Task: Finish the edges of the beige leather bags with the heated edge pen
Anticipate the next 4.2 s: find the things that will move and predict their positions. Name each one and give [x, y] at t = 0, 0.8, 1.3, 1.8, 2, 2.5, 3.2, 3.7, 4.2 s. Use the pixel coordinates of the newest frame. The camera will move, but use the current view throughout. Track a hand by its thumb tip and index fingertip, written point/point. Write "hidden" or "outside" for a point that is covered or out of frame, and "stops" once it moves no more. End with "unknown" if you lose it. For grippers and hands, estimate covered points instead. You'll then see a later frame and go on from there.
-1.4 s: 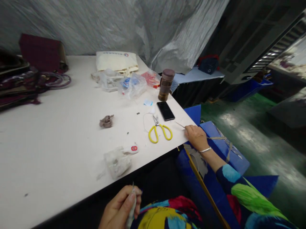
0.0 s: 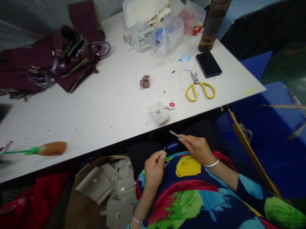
white wrapped edge pen: [162, 158] [163, 156] [162, 158] [160, 164] [159, 166] [158, 166] [159, 161] [159, 161] [156, 157]
black-handled scissors: [181, 138] [171, 149] [173, 146] [173, 144] [169, 152] [172, 144] [169, 151] stops
right hand: [165, 141]/[161, 138] [156, 150]/[152, 149] [159, 148]/[155, 146] [159, 144]/[155, 143] [155, 152]/[151, 151] [158, 144]/[154, 142] [157, 151]/[153, 147] stops

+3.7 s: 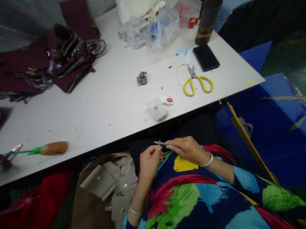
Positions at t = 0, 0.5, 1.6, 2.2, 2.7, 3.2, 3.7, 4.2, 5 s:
white wrapped edge pen: [158, 156] [155, 153] [155, 156] [157, 164] [158, 164] [158, 165] [155, 155] [155, 170] [157, 176]
black-handled scissors: [167, 145] [167, 145] [169, 143] [168, 142] [171, 139] [172, 139] [173, 137] stops
left hand: [147, 146]/[148, 149] [144, 147]/[147, 146] [145, 145]/[146, 145] [148, 147]/[148, 151] [149, 147]/[148, 148] [148, 146]/[148, 149] [145, 150]/[145, 147] [146, 148]/[146, 152] [146, 153]/[146, 157]
right hand: [154, 147]/[149, 145] [154, 146]/[150, 145] [155, 146]/[152, 143] [156, 143]/[153, 143] [157, 141]/[155, 139] [158, 138]/[156, 138] stops

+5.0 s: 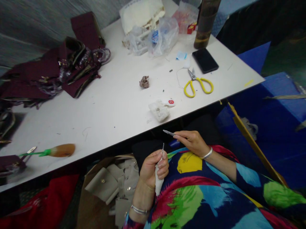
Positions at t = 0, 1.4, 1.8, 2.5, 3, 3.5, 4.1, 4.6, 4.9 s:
white wrapped edge pen: [159, 174] [156, 156] [155, 153] [153, 151] [154, 151] [156, 167] [155, 169] [159, 170] [156, 167]
black-handled scissors: [175, 135] [176, 135] [178, 133] [169, 146] [173, 140] [169, 146] [168, 145] [176, 137] [173, 142]
left hand: [149, 152]/[148, 156] [145, 147]/[147, 151] [142, 149]/[144, 146] [141, 148]/[142, 146] [141, 146]/[143, 147] [149, 149]/[148, 153] [148, 151]/[146, 154] [151, 153]/[146, 153] [148, 153]/[146, 151]
right hand: [160, 138]/[157, 137] [160, 137]/[158, 138] [162, 135]/[160, 136] [157, 144]/[157, 150] [160, 142]/[156, 142] [158, 144]/[155, 142] [156, 145]/[154, 144] [161, 138]/[158, 138] [160, 144]/[157, 143]

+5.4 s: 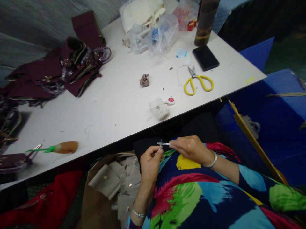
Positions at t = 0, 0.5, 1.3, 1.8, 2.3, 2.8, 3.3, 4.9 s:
white wrapped edge pen: [159, 157] [159, 161] [158, 167] [157, 165] [157, 164] [156, 168] [155, 168] [168, 124]
black-handled scissors: [171, 145] [170, 147] [171, 141] [174, 137] [174, 140] [170, 142] [173, 133] [243, 62]
left hand: [148, 148]/[148, 148] [150, 149]/[147, 151] [150, 152]/[148, 151] [148, 150]/[147, 149] [146, 147]/[148, 148] [147, 148]/[148, 154] [144, 147]/[142, 153] [142, 108]/[145, 113]
right hand: [156, 148]/[155, 146] [157, 149]/[154, 147] [158, 141]/[156, 141] [160, 138]/[158, 138] [160, 142]/[156, 141] [159, 142]/[155, 140] [159, 138]/[155, 136] [177, 126]/[172, 121]

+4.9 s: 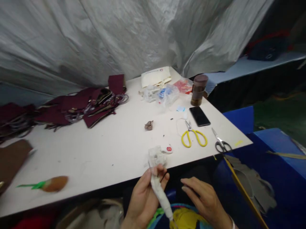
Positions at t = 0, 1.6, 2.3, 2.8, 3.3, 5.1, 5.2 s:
white wrapped edge pen: [161, 195] hidden hidden hidden [155, 213] outside outside
left hand: [139, 171]/[142, 176] outside unknown

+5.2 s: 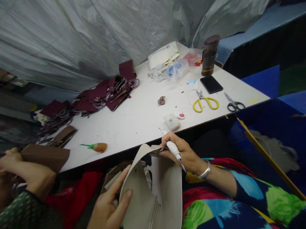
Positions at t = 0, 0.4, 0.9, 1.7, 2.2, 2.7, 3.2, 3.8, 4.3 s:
white wrapped edge pen: [174, 149] [168, 158] [171, 146] [199, 122] [192, 116] [187, 112] [180, 113] [177, 113] [184, 117]
beige leather bag: [153, 190] [147, 195] [158, 184] [162, 164] [168, 158] [168, 154] [167, 153] [167, 155] [168, 158]
right hand: [145, 152]/[151, 147] [141, 163]/[146, 155] [151, 150]/[152, 147] [181, 122]/[177, 117] [170, 118]/[171, 117] [167, 117]/[168, 118] [163, 117]/[164, 118] [159, 119]/[162, 119] [167, 122]/[168, 128]

